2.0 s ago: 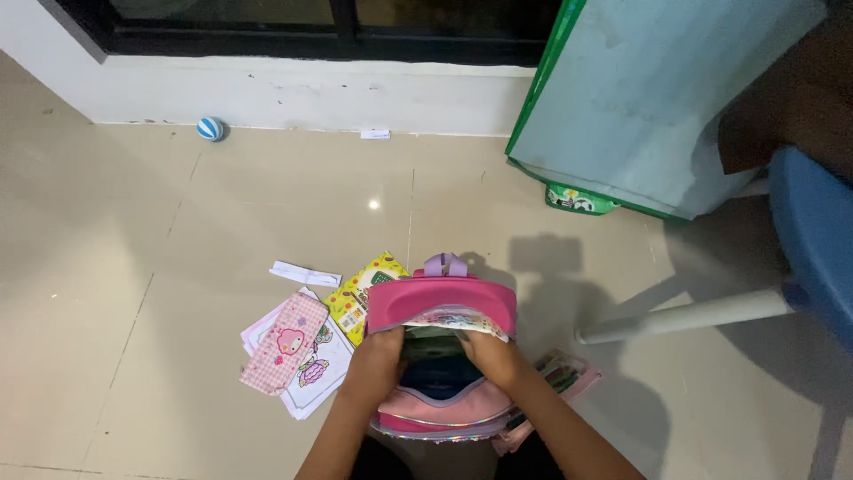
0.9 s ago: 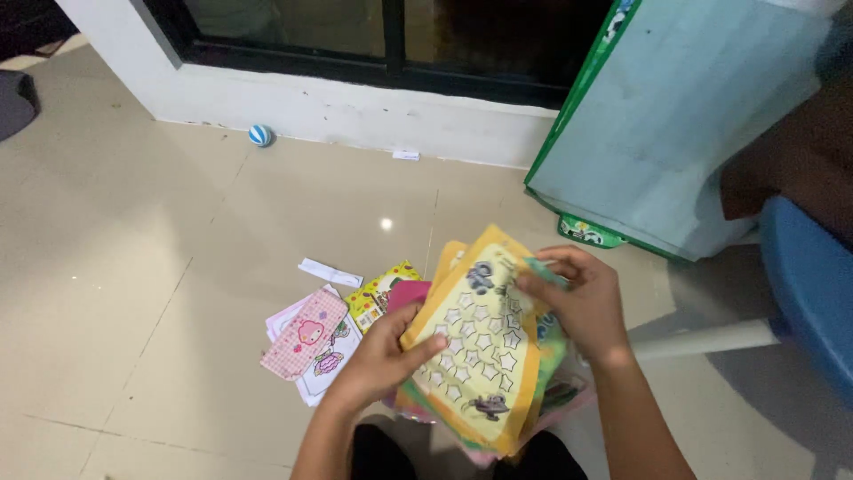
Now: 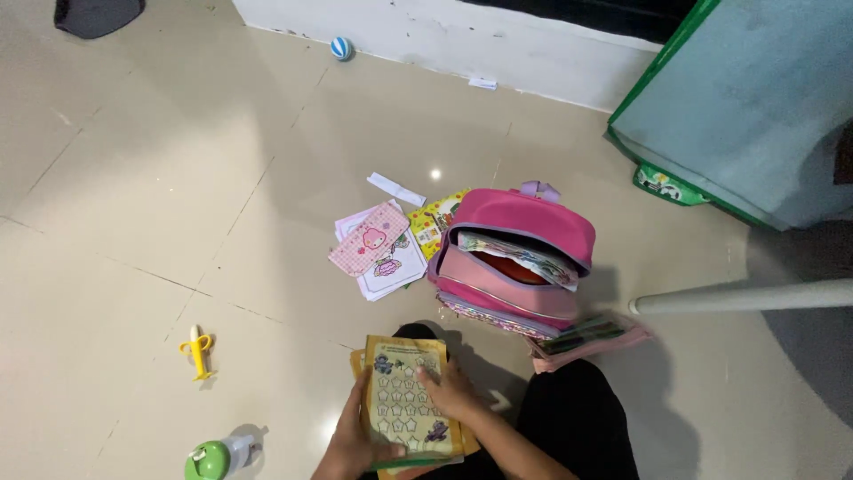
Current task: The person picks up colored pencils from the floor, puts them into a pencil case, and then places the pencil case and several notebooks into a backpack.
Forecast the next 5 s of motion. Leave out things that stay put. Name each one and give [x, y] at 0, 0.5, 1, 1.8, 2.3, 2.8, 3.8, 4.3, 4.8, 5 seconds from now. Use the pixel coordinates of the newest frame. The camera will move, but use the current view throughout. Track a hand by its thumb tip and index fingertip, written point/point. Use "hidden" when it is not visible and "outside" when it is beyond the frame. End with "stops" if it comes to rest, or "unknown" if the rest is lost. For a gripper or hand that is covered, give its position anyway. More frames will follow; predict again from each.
pink backpack: [514, 261] [514, 261] [514, 261] [514, 261] [514, 261] [514, 261] [514, 261] [537, 257] stops
stack of orange and green activity booklets: [407, 400] [401, 406] [320, 337] [314, 329] [320, 327] [333, 320] [453, 319] [732, 300] [637, 326] [655, 329]
yellow picture book: [435, 223] [435, 223] [435, 223] [446, 230] [456, 234] [386, 175] [433, 348] [675, 318] [596, 338] [646, 380]
left hand: [403, 446]/[373, 369] [373, 408]/[358, 381] [304, 344]/[290, 313] [300, 342]/[279, 317] [300, 343]/[286, 322] [301, 319]/[293, 314] [421, 336]/[433, 308] [523, 266]/[519, 263] [508, 273]/[518, 236] [506, 277]/[514, 262]
right hand: [418, 369]/[441, 348] [398, 354]/[415, 320] [377, 284]/[387, 263] [433, 221]/[431, 211] [443, 217]/[439, 207] [407, 180]/[389, 175] [458, 372]/[465, 337] [741, 349]/[729, 351] [664, 339]/[663, 331] [709, 353]/[699, 337]

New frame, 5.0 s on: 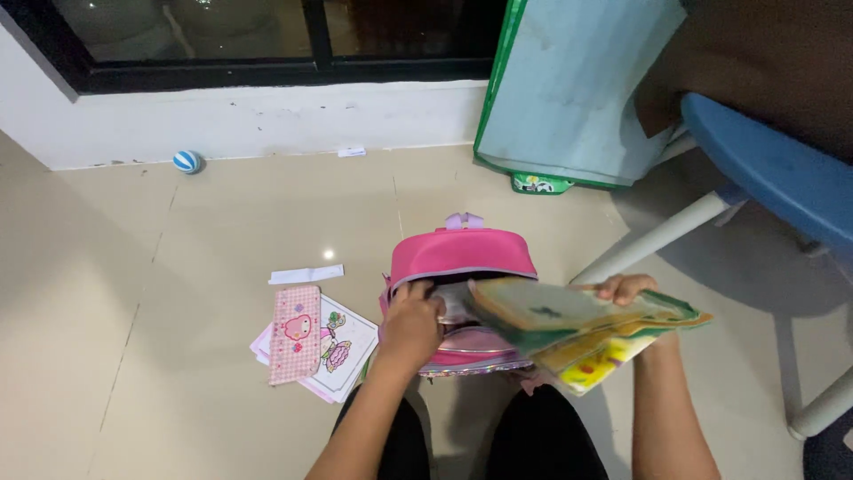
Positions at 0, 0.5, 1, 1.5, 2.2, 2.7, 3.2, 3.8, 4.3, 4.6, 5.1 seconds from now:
pink backpack: [461, 293] [469, 299] [461, 293] [461, 319] [460, 287] [445, 290] [469, 316] [457, 301] [465, 297] [457, 299] [447, 291]
stack of orange and green activity booklets: [580, 313] [483, 281] hidden hidden hidden [438, 290] stops
yellow picture book: [596, 363] [480, 283] hidden hidden hidden hidden hidden hidden hidden hidden hidden
clear pencil case with pink trim: [553, 338] [553, 338] [553, 338] [553, 338] [553, 338] [553, 338] [553, 338] [553, 338] [568, 322] [545, 294] [323, 443]
small red sharpener: [565, 366] [565, 366] [565, 366] [565, 366] hidden hidden hidden hidden hidden [620, 300] hidden
left hand: [438, 325]/[440, 307] [439, 337]/[464, 325] [436, 319]/[445, 314] [443, 328]/[431, 302] [341, 356]/[316, 359] [431, 332]/[430, 320] [491, 368]/[481, 373] [476, 341]/[477, 339] [443, 346]/[447, 328] [414, 347]/[416, 330] [285, 439]/[277, 422]
right hand: [628, 314]/[614, 304] [533, 290]/[508, 275] [442, 276]/[438, 261] [497, 371]/[475, 356] [462, 295]/[469, 279] [556, 325]/[582, 346] [549, 343]/[563, 355] [564, 368]/[574, 361] [571, 331]/[576, 340] [586, 294]/[589, 291] [367, 418]/[371, 409]

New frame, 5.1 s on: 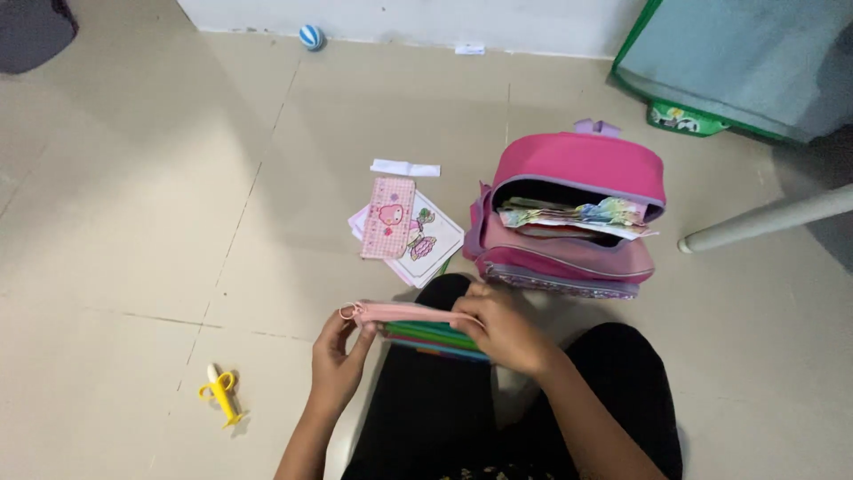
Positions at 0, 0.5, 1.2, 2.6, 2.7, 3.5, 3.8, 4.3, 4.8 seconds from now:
pink backpack: [566, 213] [566, 213] [566, 213] [566, 213] [566, 213] [566, 213] [566, 213] [567, 226] [563, 231]
clear pencil case with pink trim: [424, 331] [431, 324] [418, 333] [415, 358] [420, 356] [429, 312] [451, 341] [726, 391] [632, 298]
left hand: [373, 325]/[367, 308] [355, 354]/[355, 338] [354, 373]/[361, 363] [420, 265]/[435, 271] [430, 260]/[447, 277] [397, 235]/[408, 242] [413, 246]/[425, 261] [552, 240]/[561, 234] [537, 283]/[580, 209]
right hand: [455, 325]/[458, 318] [331, 348]/[334, 329] [518, 318]/[509, 302] [437, 262]/[436, 263] [440, 256]/[443, 248] [433, 396]/[433, 383] [444, 388]/[473, 326] [747, 418]/[746, 381] [639, 305]/[643, 283]

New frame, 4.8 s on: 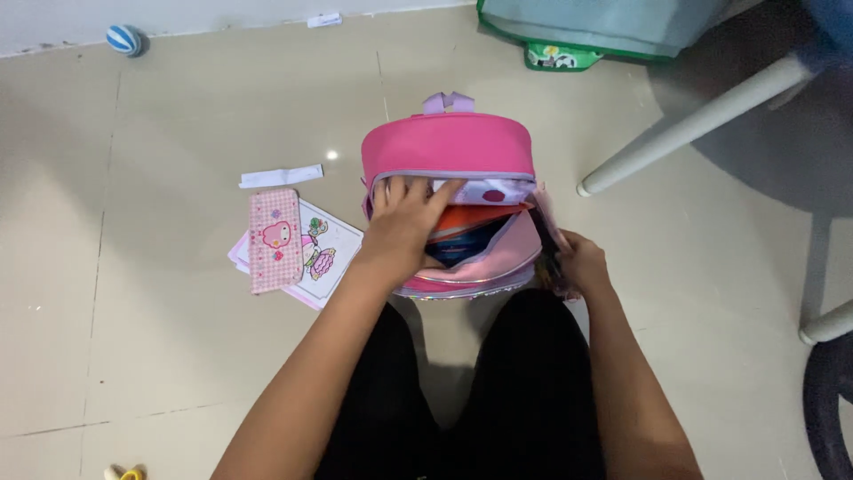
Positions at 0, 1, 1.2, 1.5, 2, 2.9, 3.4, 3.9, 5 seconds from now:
pink backpack: [453, 204] [453, 229] [452, 235] [451, 235] [454, 212] [461, 231] [463, 229] [465, 237] [460, 239]
left hand: [440, 267]/[461, 177] [439, 224]/[448, 216] [437, 220]/[447, 212] [431, 218]/[449, 202] [436, 276]/[440, 231] [442, 298]/[435, 214] [442, 301]/[431, 224] [444, 315]/[432, 237] [429, 292]/[415, 272]
right hand: [561, 250]/[561, 227] [476, 303]/[472, 297] [478, 312]/[464, 297] [441, 263]/[435, 248] [487, 177]/[491, 173] [464, 268]/[456, 262] [464, 248]/[465, 244] [460, 248]/[459, 234] [462, 253]/[463, 252]

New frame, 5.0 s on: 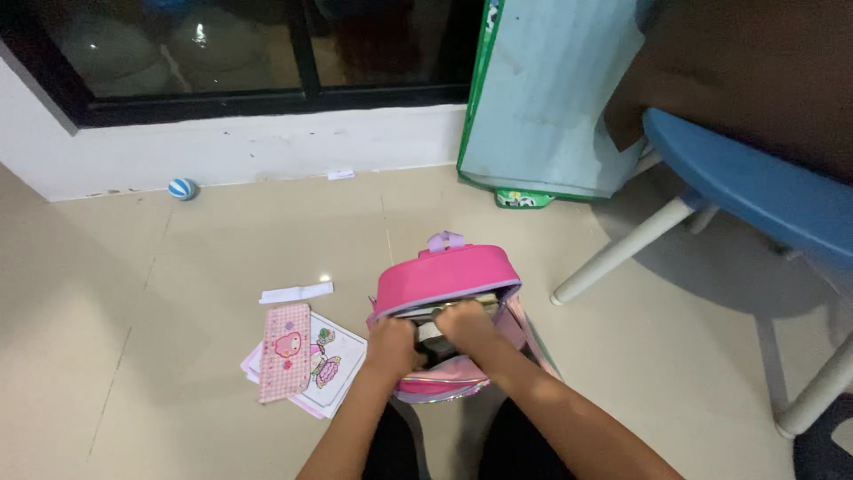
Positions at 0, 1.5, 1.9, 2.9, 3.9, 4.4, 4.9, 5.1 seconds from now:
pink backpack: [446, 317] [453, 325] [450, 314] [446, 309] [451, 280] [449, 277] [449, 281] [446, 287]
clear pencil case with pink trim: [536, 340] [612, 310] [480, 315] hidden hidden hidden hidden hidden
pink checkered cartoon pouch: [285, 351] [285, 351] [285, 351] [286, 331] [322, 378] [318, 414] stops
left hand: [422, 363]/[409, 346] [436, 377]/[432, 315] [430, 371]/[426, 327] [312, 346]/[281, 352] [291, 434]/[297, 412] [428, 366]/[416, 342] [454, 345]/[445, 320] [444, 366]/[449, 349]
right hand: [448, 329]/[449, 329] [592, 318]/[592, 305] [495, 304]/[487, 294] [433, 327]/[427, 325] [380, 347]/[382, 344] [452, 319]/[462, 313] [534, 312]/[546, 310] [536, 322]/[546, 321]

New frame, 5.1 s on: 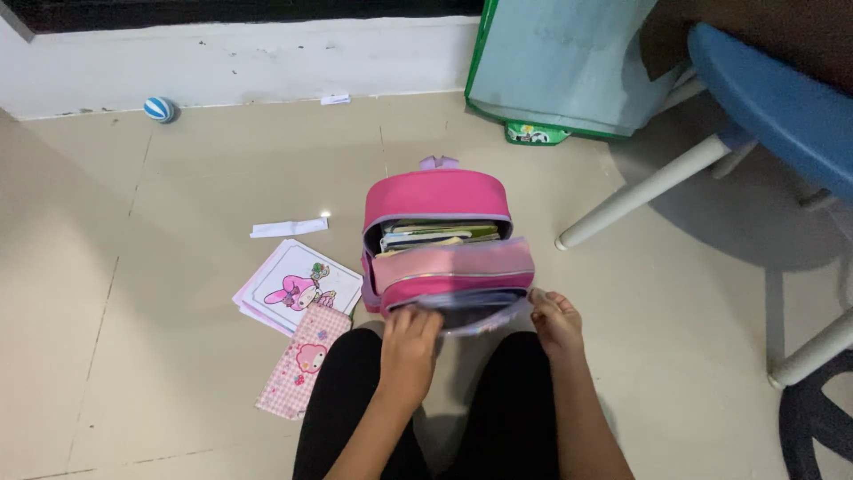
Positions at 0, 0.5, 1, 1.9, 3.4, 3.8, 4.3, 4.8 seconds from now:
pink backpack: [445, 248] [450, 262] [455, 275] [448, 272] [446, 242] [447, 248] [455, 252] [458, 262]
stack of white coloring sheets: [300, 289] [300, 289] [300, 289] [276, 285] [473, 293] [480, 403] [450, 353] [506, 331]
left hand: [432, 337]/[438, 320] [444, 368]/[435, 349] [428, 374]/[432, 359] [276, 319]/[276, 335] [457, 362]/[420, 299] [434, 356]/[425, 324] [439, 380]/[436, 348] [437, 347]/[419, 320]
right hand: [537, 293]/[548, 292] [526, 297]/[535, 291] [482, 357]/[462, 329] [306, 292]/[319, 261] [500, 263]/[496, 254] [501, 331]/[492, 317] [500, 331]/[489, 314] [563, 306]/[561, 302]

